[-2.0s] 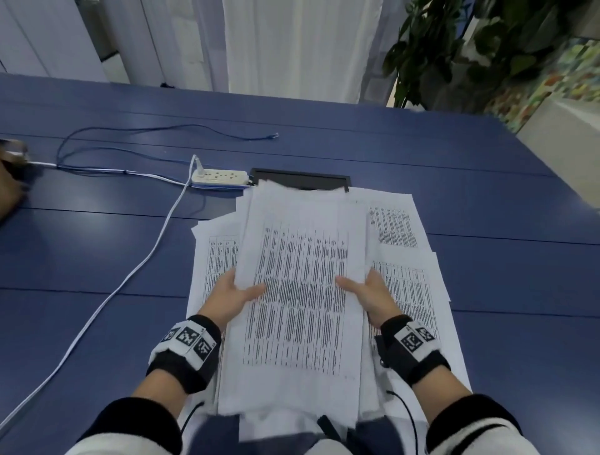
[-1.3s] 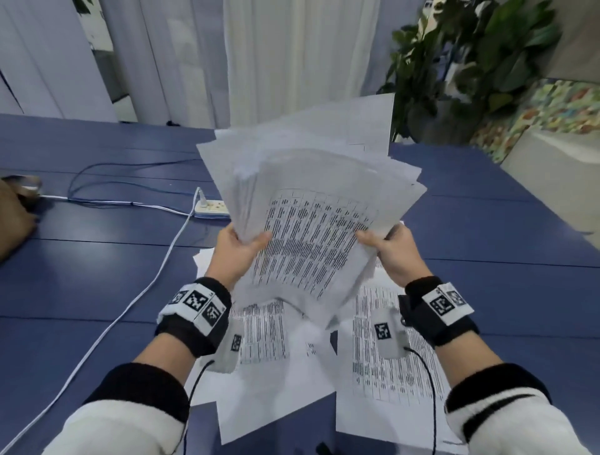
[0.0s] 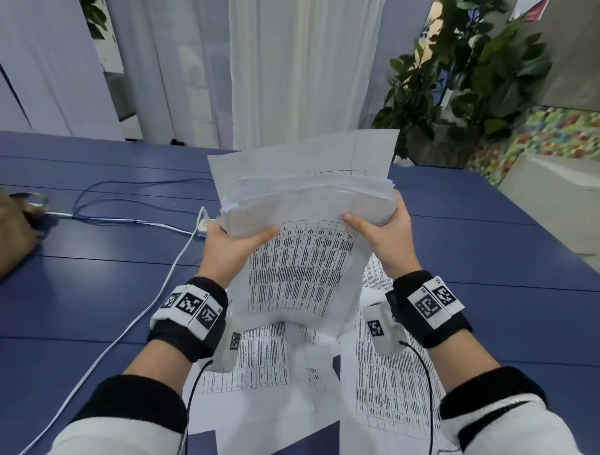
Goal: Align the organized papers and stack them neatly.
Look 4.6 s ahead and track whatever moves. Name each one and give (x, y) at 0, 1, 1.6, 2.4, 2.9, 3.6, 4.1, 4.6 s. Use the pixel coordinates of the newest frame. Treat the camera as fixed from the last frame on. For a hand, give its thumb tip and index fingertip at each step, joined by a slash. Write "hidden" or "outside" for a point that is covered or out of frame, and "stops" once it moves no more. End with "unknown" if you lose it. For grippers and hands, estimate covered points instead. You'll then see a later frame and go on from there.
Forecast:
stack of printed papers: (300, 244) (299, 257) (300, 233) (297, 260) (303, 341) (330, 336) stops
loose printed sheets: (267, 375) (267, 375) (267, 375) (267, 375) (267, 375) (239, 307) (248, 301) (256, 290)
left hand: (275, 228)/(262, 212) (273, 229)/(258, 211) (262, 237)/(257, 228) (258, 268)/(253, 257) (210, 342)/(185, 335) (247, 347)/(244, 356) (260, 341)/(256, 350) (269, 338)/(248, 318)
right hand: (343, 219)/(367, 190) (375, 183)/(368, 184) (340, 239)/(347, 223) (337, 276)/(339, 266) (349, 345)/(350, 336) (371, 347)/(374, 344) stops

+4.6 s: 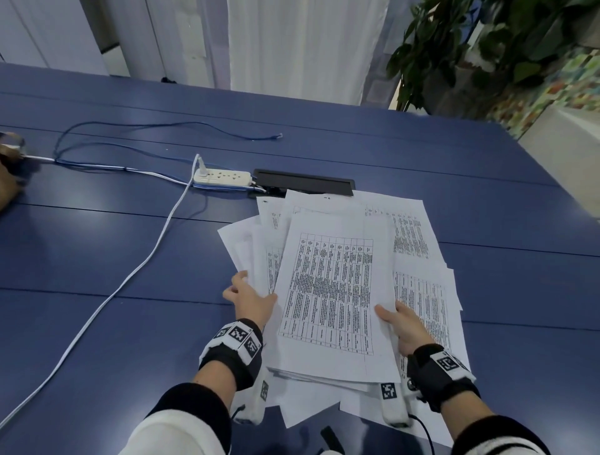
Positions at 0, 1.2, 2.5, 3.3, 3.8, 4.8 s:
stack of printed papers: (333, 294) (346, 280) (275, 297) (283, 303) (283, 301) (295, 296)
loose printed sheets: (260, 251) (287, 234) (286, 406) stops
printed sheet with table: (427, 305) (427, 305) (427, 305) (388, 306) (380, 290) hidden
left hand: (271, 296)/(249, 276) (283, 268)/(276, 275) (241, 295)/(239, 283) (247, 298)/(250, 284) (241, 293)/(240, 284) (255, 281)/(251, 281)
right hand: (376, 309)/(375, 304) (383, 309)/(381, 307) (336, 280)/(336, 270) (390, 291)/(429, 288) (407, 278)/(413, 276) (377, 264)/(390, 255)

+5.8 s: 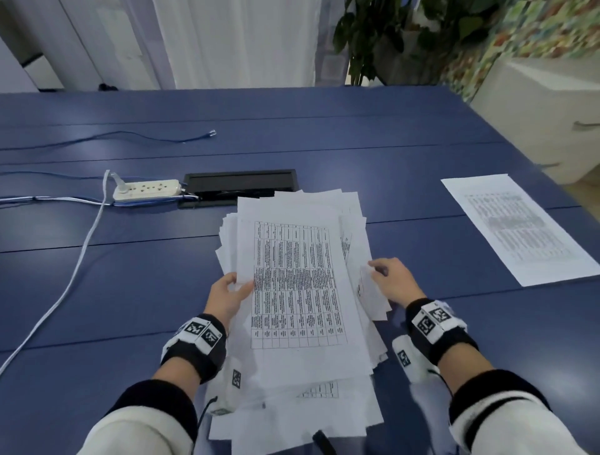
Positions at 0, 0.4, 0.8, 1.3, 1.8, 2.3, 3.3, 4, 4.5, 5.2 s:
stack of printed papers: (295, 291) (336, 280) (329, 277) (286, 282) (233, 287) (229, 305) (205, 292) (243, 311) (240, 313) (234, 309)
single printed sheet: (516, 226) (520, 225) (453, 234) (425, 241) (365, 253) (348, 255) (338, 260) hidden hidden hidden
left hand: (256, 278)/(244, 273) (296, 273)/(293, 269) (289, 276)/(288, 266) (242, 287)/(242, 279) (188, 301)/(183, 296) (178, 306)/(155, 300) (153, 307)/(153, 287) (192, 304)/(165, 277) (204, 313)/(178, 289) (189, 307)/(178, 292)
right hand: (372, 274)/(366, 266) (479, 264)/(500, 258) (421, 265)/(414, 259) (416, 272)/(424, 252) (349, 289)/(357, 267) (320, 293)/(313, 273) (328, 292)/(343, 270) (322, 284)/(330, 274) (264, 292)/(286, 289) (257, 290)/(273, 272)

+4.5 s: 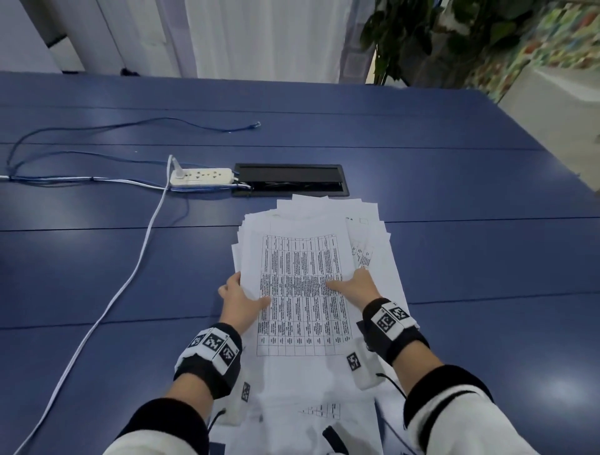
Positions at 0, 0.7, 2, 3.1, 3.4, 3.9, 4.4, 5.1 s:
stack of printed papers: (302, 300) (301, 296) (364, 291) (374, 274) (371, 274) (370, 283) (367, 318) (370, 304)
loose printed sheets: (309, 422) (309, 422) (277, 283) (281, 243) (283, 242) (274, 282) (285, 276) (286, 270)
left hand: (270, 299)/(240, 275) (256, 291)/(242, 277) (286, 317)/(253, 295) (300, 256)/(295, 252) (298, 258)/(293, 255) (272, 300)/(268, 300) (290, 316)/(273, 312) (288, 307)/(278, 289)
right hand: (326, 281)/(343, 280) (328, 279)/(338, 263) (398, 302)/(398, 291) (404, 283)/(400, 279) (405, 288)/(397, 278) (406, 295)/(401, 283) (402, 325)/(400, 311) (407, 320)/(401, 306)

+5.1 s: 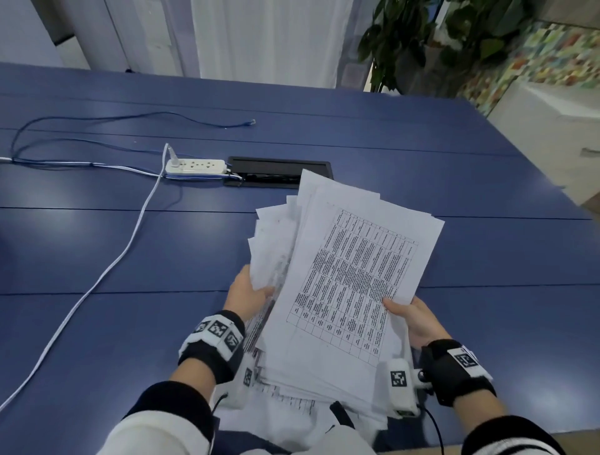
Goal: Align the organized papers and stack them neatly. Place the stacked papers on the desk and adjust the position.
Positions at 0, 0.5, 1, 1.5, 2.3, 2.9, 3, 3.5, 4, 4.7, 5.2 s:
stack of printed papers: (347, 286) (295, 297) (281, 295) (277, 306) (232, 261) (281, 293) (284, 293) (283, 298) (299, 288) (308, 284) (312, 284)
left hand: (270, 285)/(261, 270) (258, 273)/(249, 274) (243, 301)/(243, 279) (241, 299)/(244, 284) (198, 277)/(206, 277) (242, 283)/(228, 274) (243, 289)/(217, 280) (221, 306)/(208, 290) (259, 285)/(245, 275) (266, 284)/(259, 272) (286, 268)/(264, 277)
right hand: (380, 302)/(377, 291) (329, 292)/(331, 277) (362, 253)/(342, 244) (338, 242)/(344, 242) (371, 258)/(379, 254) (357, 267)/(359, 279) (341, 271)/(348, 280) (347, 306)/(349, 298) (340, 290)/(356, 281) (339, 285)/(349, 282) (356, 284)/(357, 281)

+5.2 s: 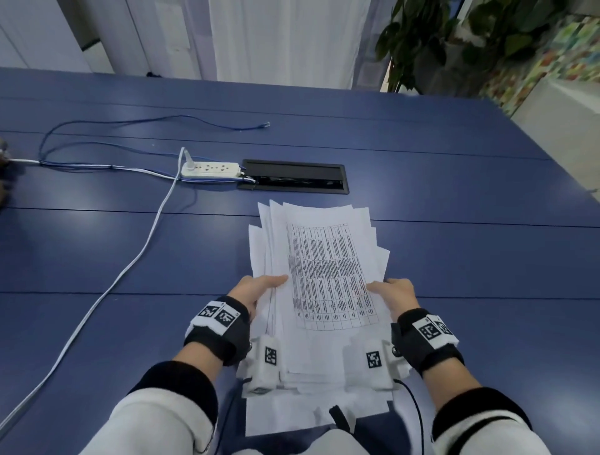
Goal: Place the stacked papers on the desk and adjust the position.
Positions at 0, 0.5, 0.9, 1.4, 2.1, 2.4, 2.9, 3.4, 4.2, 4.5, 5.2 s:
stack of printed papers: (323, 291) (317, 267) (309, 208) (327, 170) (333, 191) (335, 172) (328, 191) (325, 196) (330, 181) (326, 182) (328, 157)
left hand: (297, 275)/(275, 282) (268, 280)/(271, 266) (255, 239)/(253, 223) (278, 184)/(262, 168) (300, 196)/(290, 179) (296, 160)/(276, 138) (273, 103)/(266, 111) (302, 177)/(271, 155) (281, 105)/(277, 109) (250, 106)/(252, 93) (288, 126)/(266, 107)
right hand: (368, 291)/(370, 289) (360, 273)/(368, 266) (353, 236)/(351, 227) (364, 187)/(371, 176) (362, 196)/(371, 182) (368, 178)/(380, 161) (364, 175)/(380, 153) (363, 175)/(379, 160) (397, 100)/(395, 96) (409, 106)/(407, 93) (369, 141)/(382, 126)

